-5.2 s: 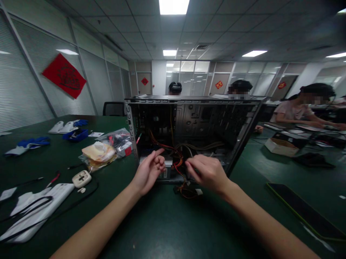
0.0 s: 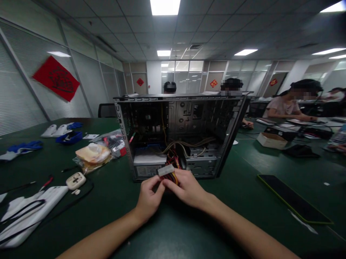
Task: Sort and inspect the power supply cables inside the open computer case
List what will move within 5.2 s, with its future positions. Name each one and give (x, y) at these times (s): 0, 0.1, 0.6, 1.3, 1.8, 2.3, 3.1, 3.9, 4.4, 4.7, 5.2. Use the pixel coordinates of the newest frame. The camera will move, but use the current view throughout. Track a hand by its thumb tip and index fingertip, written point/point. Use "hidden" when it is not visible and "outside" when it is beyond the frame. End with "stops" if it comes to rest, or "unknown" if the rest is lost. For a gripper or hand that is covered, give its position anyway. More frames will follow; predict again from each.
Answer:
multicolored power cable bundle with white 24-pin connector: (169, 173) (167, 171) (172, 173) (170, 174) (171, 174) (172, 178) (170, 179) (170, 178) (170, 180) (168, 189) (164, 191)
left hand: (166, 182)/(168, 185) (165, 179)/(166, 185) (168, 180)/(169, 185) (166, 180)/(166, 183) (168, 180)/(169, 183) (172, 185)/(175, 179) (169, 185)/(170, 184) (169, 184)/(170, 182) (167, 185)/(169, 184) (169, 195)/(179, 191) (163, 198)/(180, 194)
right hand: (163, 183)/(165, 185) (164, 178)/(166, 185) (169, 177)/(164, 181) (170, 182)/(169, 186) (171, 180)/(170, 184) (171, 183)/(171, 185) (171, 185)/(170, 187) (171, 183)/(172, 187) (171, 190)/(166, 190) (169, 200)/(164, 204) (164, 206)/(158, 200)

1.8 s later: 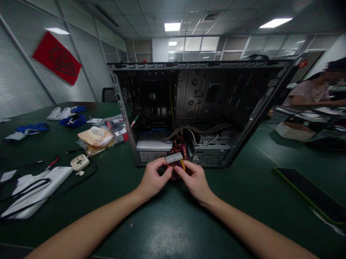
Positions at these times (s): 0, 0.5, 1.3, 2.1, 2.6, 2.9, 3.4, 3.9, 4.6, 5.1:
multicolored power cable bundle with white 24-pin connector: (176, 160) (177, 165) (175, 166) (174, 165) (175, 167) (172, 177) (168, 179) (169, 172) (169, 145) (150, 121)
left hand: (172, 167)/(174, 170) (177, 173)/(180, 167) (173, 172)/(174, 171) (173, 171)/(174, 168) (171, 172)/(174, 171) (174, 185)/(186, 181) (167, 189)/(187, 184) (168, 174)/(178, 177) (168, 163)/(177, 171) (176, 171)/(178, 183)
right hand: (176, 167)/(174, 171) (177, 170)/(176, 172) (176, 173)/(174, 174) (176, 170)/(177, 174) (175, 178)/(170, 178) (174, 189)/(168, 192) (168, 194)/(161, 188) (166, 197)/(164, 191) (168, 157)/(166, 157) (149, 120)/(152, 123)

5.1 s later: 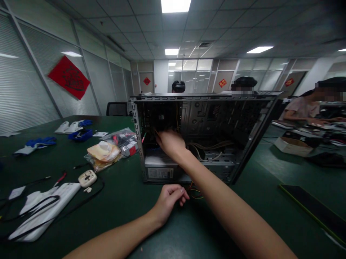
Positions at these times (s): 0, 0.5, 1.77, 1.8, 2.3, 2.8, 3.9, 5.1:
multicolored power cable bundle with white 24-pin connector: (159, 137) (160, 136) (170, 147) (172, 148) (196, 187) (192, 181) (195, 190) (187, 183)
left hand: (185, 188)/(188, 200) (188, 191)/(190, 205) (158, 149)/(168, 150) (157, 147)/(168, 149) (199, 203)/(192, 213) (186, 185)/(188, 200) (191, 194)/(194, 197) (192, 194)/(193, 189)
right hand: (158, 137)/(160, 139) (158, 135)/(162, 137) (179, 153)/(181, 157) (182, 158)/(184, 163) (195, 197)/(188, 201) (189, 184)/(195, 203) (191, 200)/(189, 198) (191, 197)/(193, 203)

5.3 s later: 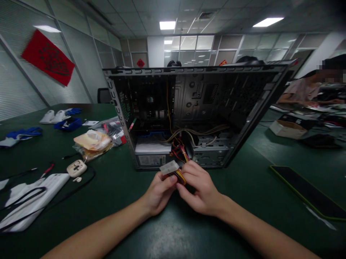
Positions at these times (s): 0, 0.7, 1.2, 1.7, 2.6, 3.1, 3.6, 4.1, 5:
multicolored power cable bundle with white 24-pin connector: (174, 170) (148, 120) (149, 120) (146, 120) (155, 143) (185, 177) (181, 174) (176, 178) (178, 182)
left hand: (176, 177)/(178, 171) (176, 177)/(180, 182) (176, 178)/(180, 182) (176, 178)/(178, 182) (146, 144)/(160, 151) (186, 194)/(185, 193) (182, 184)/(177, 191) (183, 180)/(176, 186) (185, 195)/(183, 179)
right hand: (179, 183)/(181, 189) (148, 121)/(152, 123) (150, 121)/(156, 124) (147, 121)/(152, 123) (185, 188)/(186, 178) (178, 188)/(188, 193) (182, 180)/(184, 182) (182, 182)/(188, 186) (180, 177)/(184, 186)

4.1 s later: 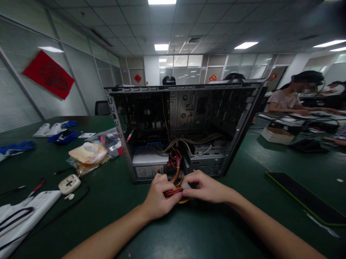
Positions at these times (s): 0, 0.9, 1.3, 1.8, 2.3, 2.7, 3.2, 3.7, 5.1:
multicolored power cable bundle with white 24-pin connector: (175, 189) (177, 193) (176, 189) (175, 190) (174, 183) (172, 181) (167, 179) (168, 179) (167, 176)
left hand: (182, 191)/(175, 199) (184, 207)/(182, 190) (183, 204)/(181, 188) (184, 205)/(179, 196) (177, 193)/(178, 185) (182, 191)/(182, 192) (177, 184)/(176, 181) (177, 184)/(176, 183) (176, 181)/(177, 175)
right hand: (181, 193)/(188, 197) (179, 187)/(184, 198) (180, 183)/(183, 195) (179, 187)/(184, 198) (174, 205)/(171, 178) (174, 207)/(169, 179) (174, 189)/(173, 193) (175, 189)/(172, 194) (177, 183)/(176, 187)

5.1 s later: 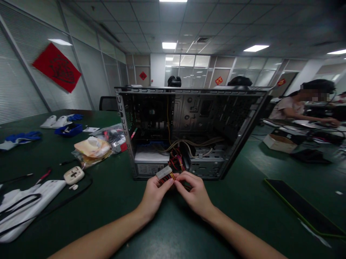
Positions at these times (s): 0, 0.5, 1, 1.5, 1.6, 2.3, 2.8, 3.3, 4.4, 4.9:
multicolored power cable bundle with white 24-pin connector: (168, 175) (168, 175) (170, 177) (168, 175) (168, 174) (170, 174) (172, 174) stops
left hand: (176, 179)/(177, 174) (175, 180)/(175, 176) (178, 184)/(177, 181) (174, 182)/(174, 179) (175, 182)/(175, 180) (175, 181)/(177, 180) (175, 180)/(177, 184) (173, 178)/(172, 185) (178, 186)/(179, 177) (175, 183)/(180, 180)
right hand: (176, 182)/(175, 185) (176, 183)/(176, 187) (178, 185)/(179, 191) (176, 184)/(175, 187) (177, 184)/(177, 189) (178, 181)/(180, 188) (177, 182)/(177, 186) (177, 178)/(176, 181) (180, 182)/(178, 187) (180, 184)/(174, 183)

